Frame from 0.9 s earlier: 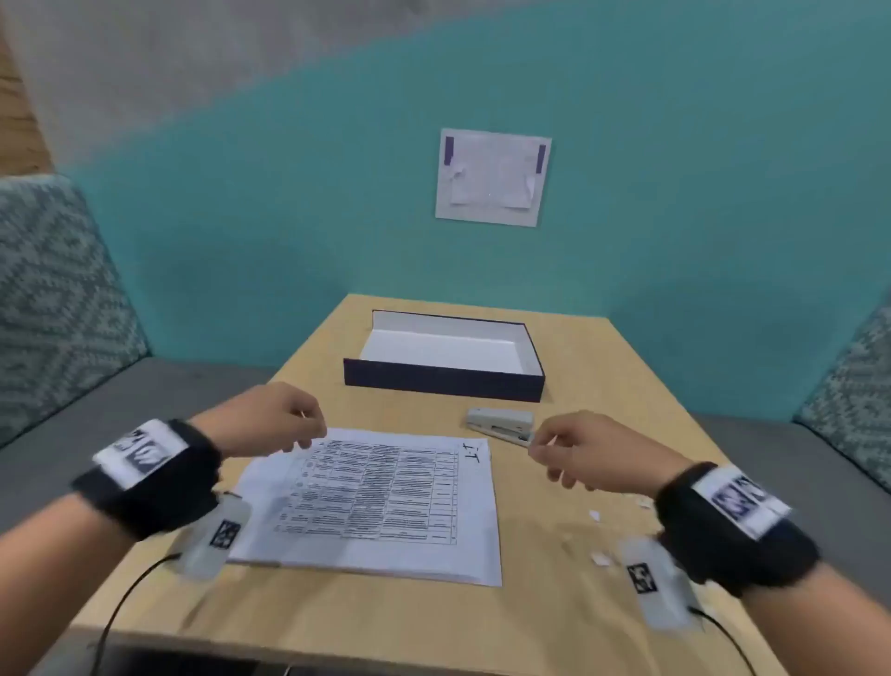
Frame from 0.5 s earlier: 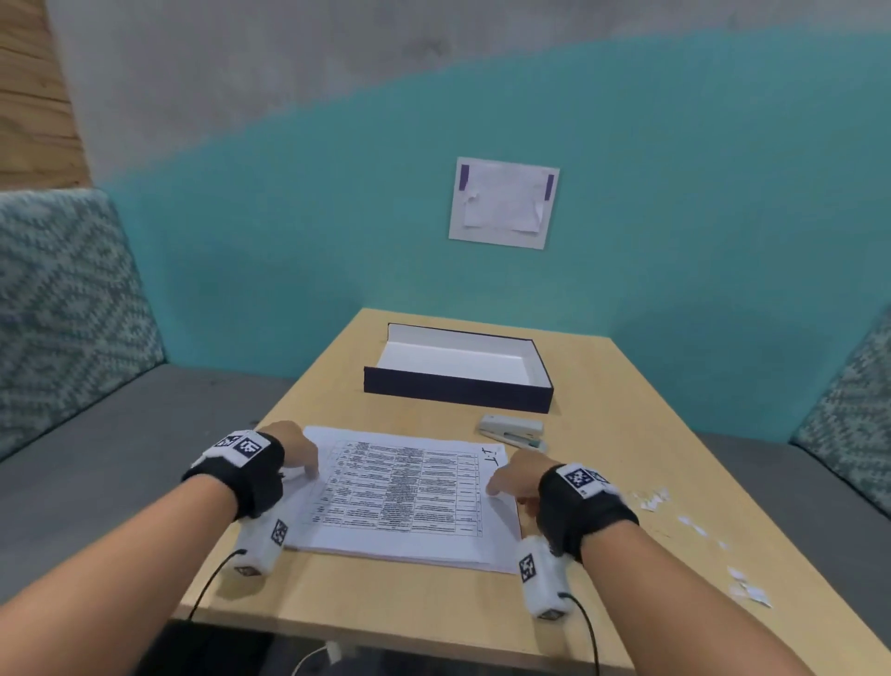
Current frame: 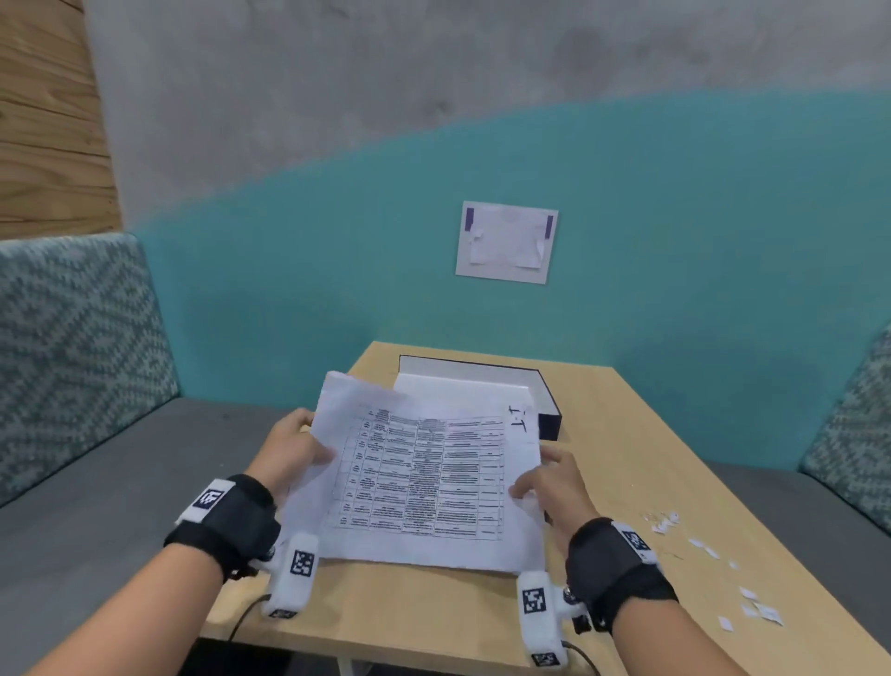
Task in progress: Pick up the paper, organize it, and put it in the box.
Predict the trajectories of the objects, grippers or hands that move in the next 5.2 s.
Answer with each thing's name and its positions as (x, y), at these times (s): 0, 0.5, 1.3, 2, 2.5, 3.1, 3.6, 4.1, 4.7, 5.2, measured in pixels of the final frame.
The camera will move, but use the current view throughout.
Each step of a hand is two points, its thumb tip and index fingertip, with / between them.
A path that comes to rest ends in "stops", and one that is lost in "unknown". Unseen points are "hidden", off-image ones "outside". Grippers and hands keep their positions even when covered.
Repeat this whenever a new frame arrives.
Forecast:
stack of printed paper sheets: (420, 477) (445, 442) (491, 347) (492, 367) (482, 397) (462, 396) (448, 395) (469, 388) (504, 387) (502, 402)
light grey stapler: (532, 452) (532, 452) (532, 452) (532, 452) (532, 452) (532, 452) (572, 385) (616, 313) (590, 247) (556, 221)
left hand: (323, 460)/(323, 443) (361, 419)/(363, 409) (389, 366)/(380, 355) (453, 363)/(450, 348) (435, 361)/(435, 342) (419, 379)/(418, 355) (406, 382)/(404, 356) (427, 369)/(430, 339) (459, 358)/(463, 331) (483, 368)/(489, 348)
right hand: (515, 497)/(518, 460) (518, 502)/(513, 474) (529, 367)/(524, 351) (531, 369)/(535, 357) (525, 387)/(526, 366) (551, 425)/(533, 400) (524, 456)/(523, 454) (613, 306)/(627, 307) (576, 230)/(585, 233) (549, 192)/(548, 210)

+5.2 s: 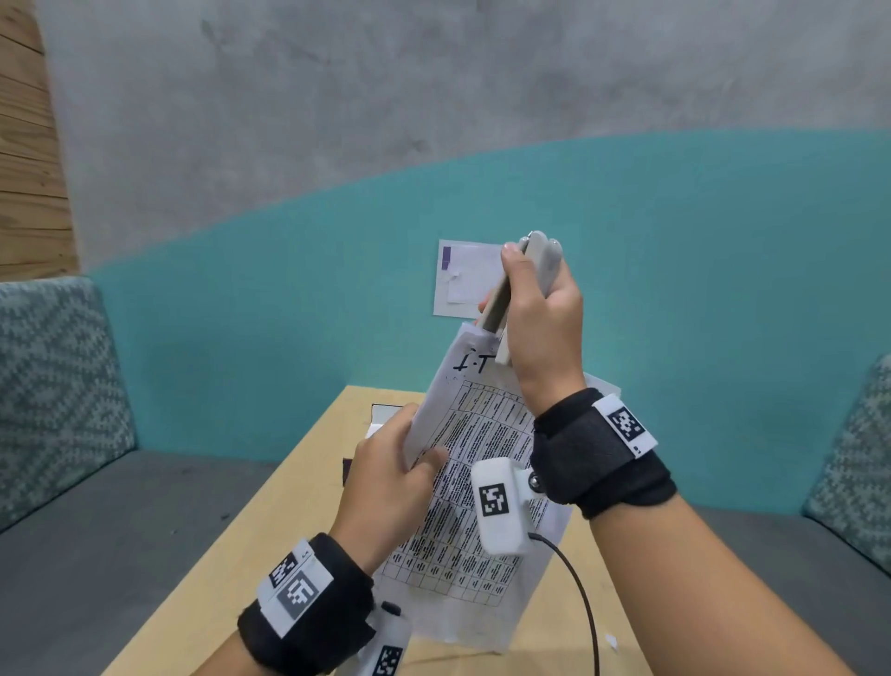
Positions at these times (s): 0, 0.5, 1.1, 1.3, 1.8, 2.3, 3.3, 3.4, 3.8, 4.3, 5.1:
stack of printed paper sheets: (462, 499) (455, 512) (467, 515) (463, 503) (436, 475) (429, 473) (396, 319) (405, 335) (437, 376) (441, 412) (444, 447)
light grey stapler: (515, 286) (525, 279) (525, 283) (556, 297) (525, 517) (501, 633) (504, 626) stops
left hand: (443, 447)/(450, 424) (449, 455)/(459, 426) (455, 458)/(461, 430) (436, 449)/(444, 420) (393, 434)/(392, 409) (386, 435)/(387, 409) (329, 334)/(314, 325) (300, 322)/(291, 316) (318, 385)/(324, 374) (368, 411)/(363, 405) (375, 458)/(367, 458)
right hand: (510, 247)/(510, 267) (507, 229)/(508, 241) (510, 242)/(518, 265) (575, 245)/(567, 260) (511, 479)/(523, 484) (490, 581)/(506, 585) (467, 453)/(470, 417) (487, 451)/(488, 416) (541, 432)/(548, 402) (518, 429)/(514, 420) (507, 451)/(509, 452)

